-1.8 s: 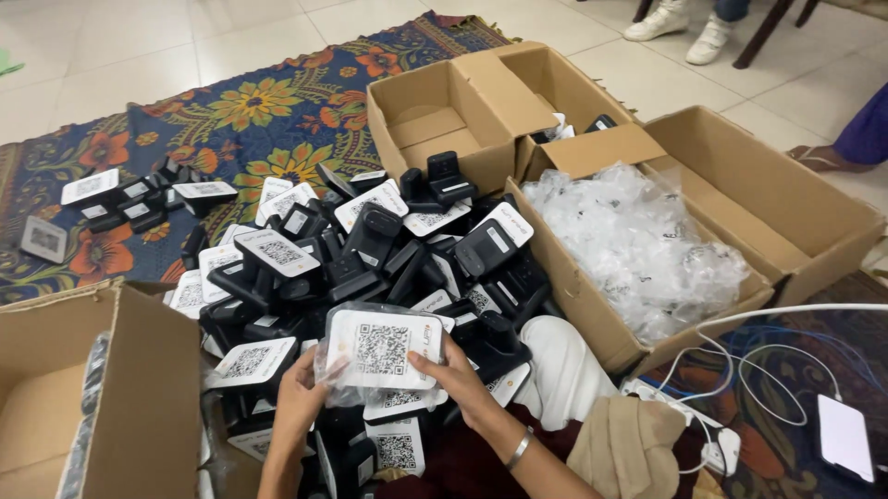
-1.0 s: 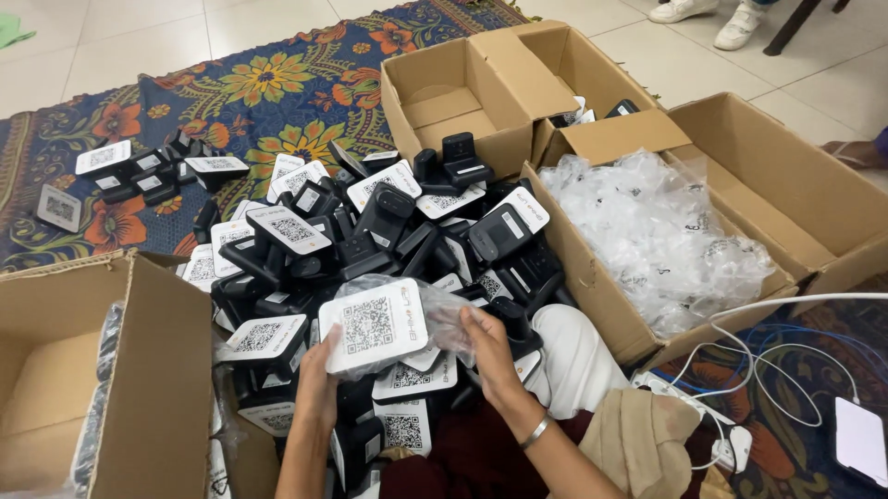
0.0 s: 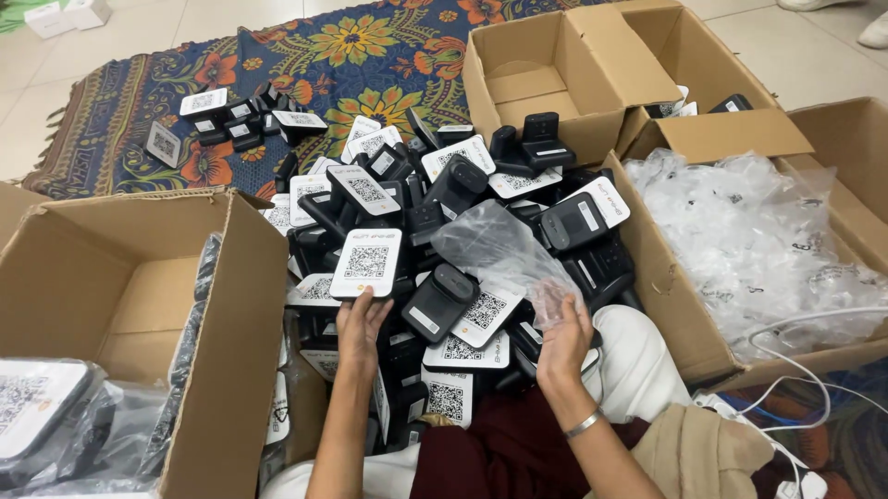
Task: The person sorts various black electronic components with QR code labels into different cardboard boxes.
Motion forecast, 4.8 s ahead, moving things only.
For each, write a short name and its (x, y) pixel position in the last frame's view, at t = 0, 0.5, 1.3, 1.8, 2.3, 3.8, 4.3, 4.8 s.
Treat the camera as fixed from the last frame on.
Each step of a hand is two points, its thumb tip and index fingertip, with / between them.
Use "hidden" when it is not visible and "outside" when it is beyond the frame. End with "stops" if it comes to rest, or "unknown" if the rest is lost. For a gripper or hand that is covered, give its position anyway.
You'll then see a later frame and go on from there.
black QR code device: (366, 263) (384, 247) stops
clear plastic bag: (499, 252) (440, 285) (519, 305) hidden hidden hidden hidden hidden
black QR code device: (33, 406) (33, 406) (33, 406) hidden hidden outside outside (346, 302)
clear plastic bag: (33, 406) (33, 406) (33, 406) hidden hidden outside outside (360, 317)
left hand: (369, 288)/(367, 282) (445, 311)/(428, 271) (489, 319)/(502, 304) (638, 303)/(632, 264) (638, 300)/(634, 268) (339, 278)/(333, 268) (327, 283)/(326, 273) (277, 272)/(310, 258)
right hand: (569, 298)/(565, 286) (477, 326)/(466, 321) (523, 319)/(516, 293) (627, 239)/(663, 220) (624, 216)/(620, 224) outside outside/(35, 390) (411, 313)/(374, 314)

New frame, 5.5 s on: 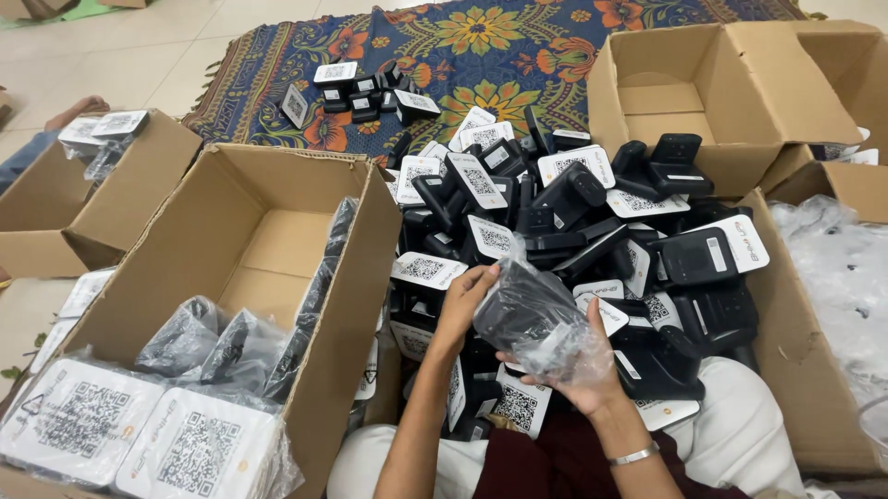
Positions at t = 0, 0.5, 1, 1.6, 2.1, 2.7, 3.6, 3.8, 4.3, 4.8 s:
black QR code device: (527, 316) (498, 309) (507, 341) (520, 330) (533, 211) (496, 214) stops
clear plastic bag: (538, 322) (502, 309) (503, 320) (442, 277) (470, 249) (487, 272) (635, 353) (648, 347) hidden hidden
left hand: (495, 269)/(509, 277) (450, 256)/(462, 265) (476, 266)/(486, 276) (393, 248)/(379, 227) (426, 249)/(417, 228) (456, 256)/(456, 234) (614, 367)/(628, 346) (619, 351)/(628, 340) (757, 338)/(755, 300) (749, 346)/(752, 315)
right hand: (597, 297)/(523, 306) (580, 315)/(538, 321) (553, 328)/(511, 329) (564, 326)/(557, 320) (520, 234)/(538, 221) (549, 272)/(547, 249) (643, 330)/(632, 306) (637, 343)/(657, 306) (846, 295)/(868, 275) (740, 289)/(741, 311)

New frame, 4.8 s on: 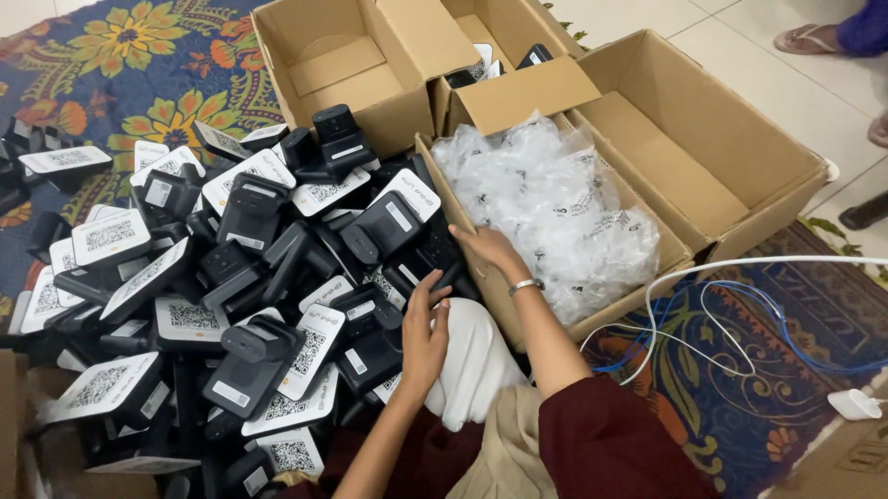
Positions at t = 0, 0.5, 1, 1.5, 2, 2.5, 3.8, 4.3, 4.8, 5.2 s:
black QR code device: outside outside outside outside outside (222, 444) (188, 420) (212, 426) (195, 428) (240, 439)
clear plastic bag: outside outside outside outside outside (243, 442) (208, 414) (254, 417) (223, 426) (236, 436)
left hand: (445, 302)/(438, 272) (301, 352)/(291, 327) (173, 393)/(171, 369) (79, 422)/(75, 399) (103, 427)/(106, 404) (71, 426)/(142, 383) (88, 446)/(135, 395) (114, 439)/(164, 395) (116, 441)/(149, 407) (153, 428)/(185, 420)
right hand: (451, 232)/(472, 245) (459, 310)/(484, 252) outside/(89, 475) outside outside (218, 425)/(209, 406) (267, 407)/(261, 383) (327, 360)/(329, 347) (262, 421)/(268, 399) (271, 419)/(283, 399)

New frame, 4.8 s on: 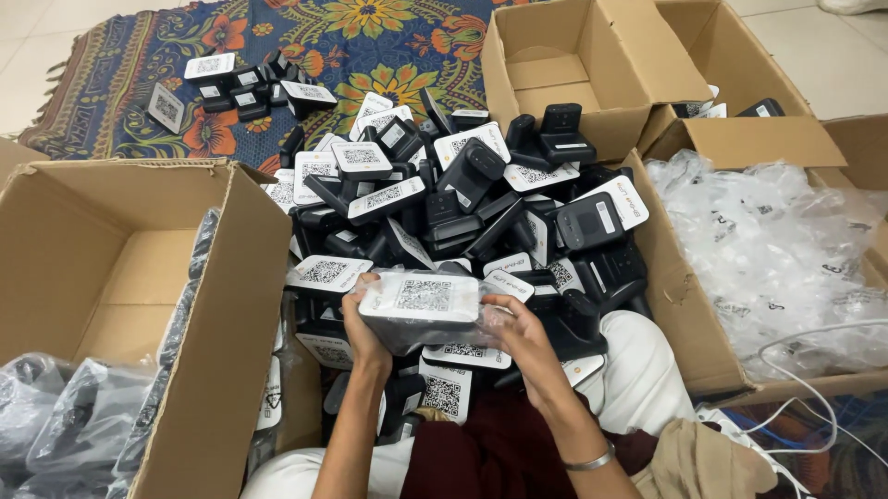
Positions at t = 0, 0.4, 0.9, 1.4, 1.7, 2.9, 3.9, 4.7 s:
black QR code device: (420, 304) (447, 327) (492, 295) (497, 187) (451, 167) (454, 181) stops
clear plastic bag: (430, 313) (433, 327) (416, 294) (412, 271) (421, 280) (620, 265) hidden hidden
left hand: (356, 292)/(377, 277) (390, 292)/(407, 297) (360, 286)/(374, 294) (340, 290)/(354, 278) (352, 288)/(365, 279) (607, 303)/(591, 261) (643, 292)/(636, 259) (510, 291)/(502, 262)
right hand: (486, 315)/(479, 304) (479, 320)/(473, 313) (530, 293)/(519, 273) (514, 208)/(529, 188) (463, 184)/(479, 164) (635, 269)/(644, 244) (622, 219)/(624, 233) (589, 277)/(620, 242)

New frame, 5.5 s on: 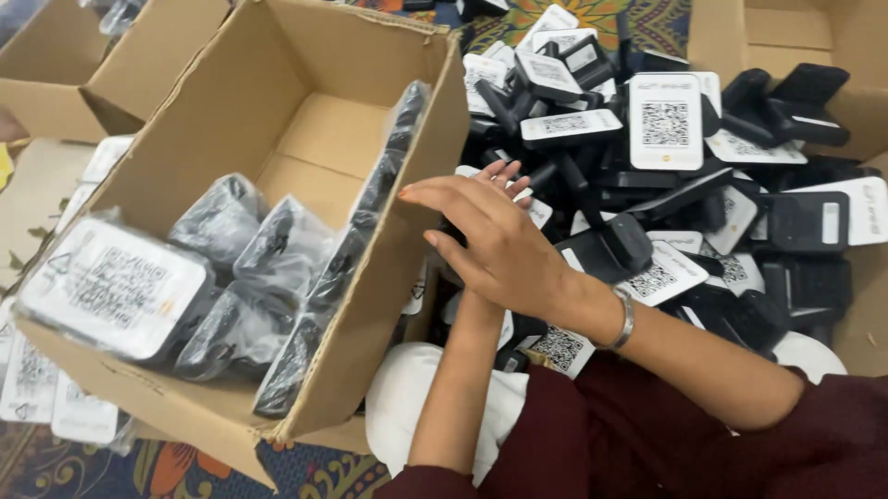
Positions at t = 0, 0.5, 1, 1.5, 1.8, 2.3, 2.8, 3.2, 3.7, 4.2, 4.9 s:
black QR code device: (284, 247) (266, 274) (294, 136) (608, 253) (600, 243) (583, 236) (590, 246) (615, 278) (602, 307) (687, 281) (741, 257)
clear plastic bag: (284, 247) (266, 274) (296, 143) (614, 262) (602, 256) (584, 248) (604, 262) (610, 282) (567, 276) (572, 235) (625, 283)
left hand: (480, 180)/(498, 160) (483, 173)/(484, 162) (471, 172)/(485, 165) (579, 208)/(591, 219) (559, 207)/(577, 191) (535, 203)/(547, 193) (526, 208)/(543, 200) (557, 210)/(568, 218) (537, 196)/(544, 208) (498, 189)/(509, 190) (602, 223)/(612, 222)
right hand: (434, 238)/(411, 191) (259, 249)/(234, 255) (404, 121)/(363, 86) (655, 290)/(673, 264) (650, 302)/(670, 257) (653, 278)/(603, 276) (684, 285)/(647, 263) (690, 281)/(639, 269) (630, 309)/(601, 296) (731, 292)/(699, 281) (702, 306)/(641, 272)

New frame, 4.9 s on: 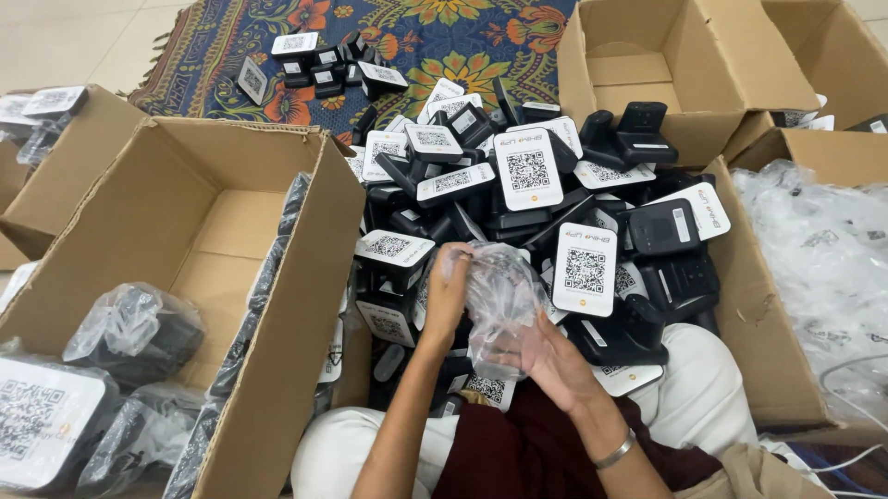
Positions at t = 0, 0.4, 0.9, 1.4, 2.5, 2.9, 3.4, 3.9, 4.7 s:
clear plastic bag: (499, 302) (548, 299) (546, 296) (588, 289) hidden hidden hidden hidden hidden
plastic-wrapped QR code device: (135, 333) (135, 333) (135, 333) (135, 333) (135, 333) (135, 333) (135, 333) (135, 333) (131, 353)
left hand: (464, 258)/(474, 255) (524, 308)/(533, 296) (533, 306)/(533, 281) (572, 303)/(571, 274) (735, 290)/(723, 250) (630, 287)/(624, 253) (479, 260)/(477, 243) (352, 250)/(361, 234) (364, 251)/(366, 244)
right hand: (544, 309)/(507, 291) (552, 312)/(556, 277) (553, 314)/(565, 273) (596, 316)/(598, 285) (723, 232)/(710, 233) (718, 276)/(736, 250) (533, 280)/(541, 235) (262, 349)/(240, 314) (160, 351)/(120, 346)

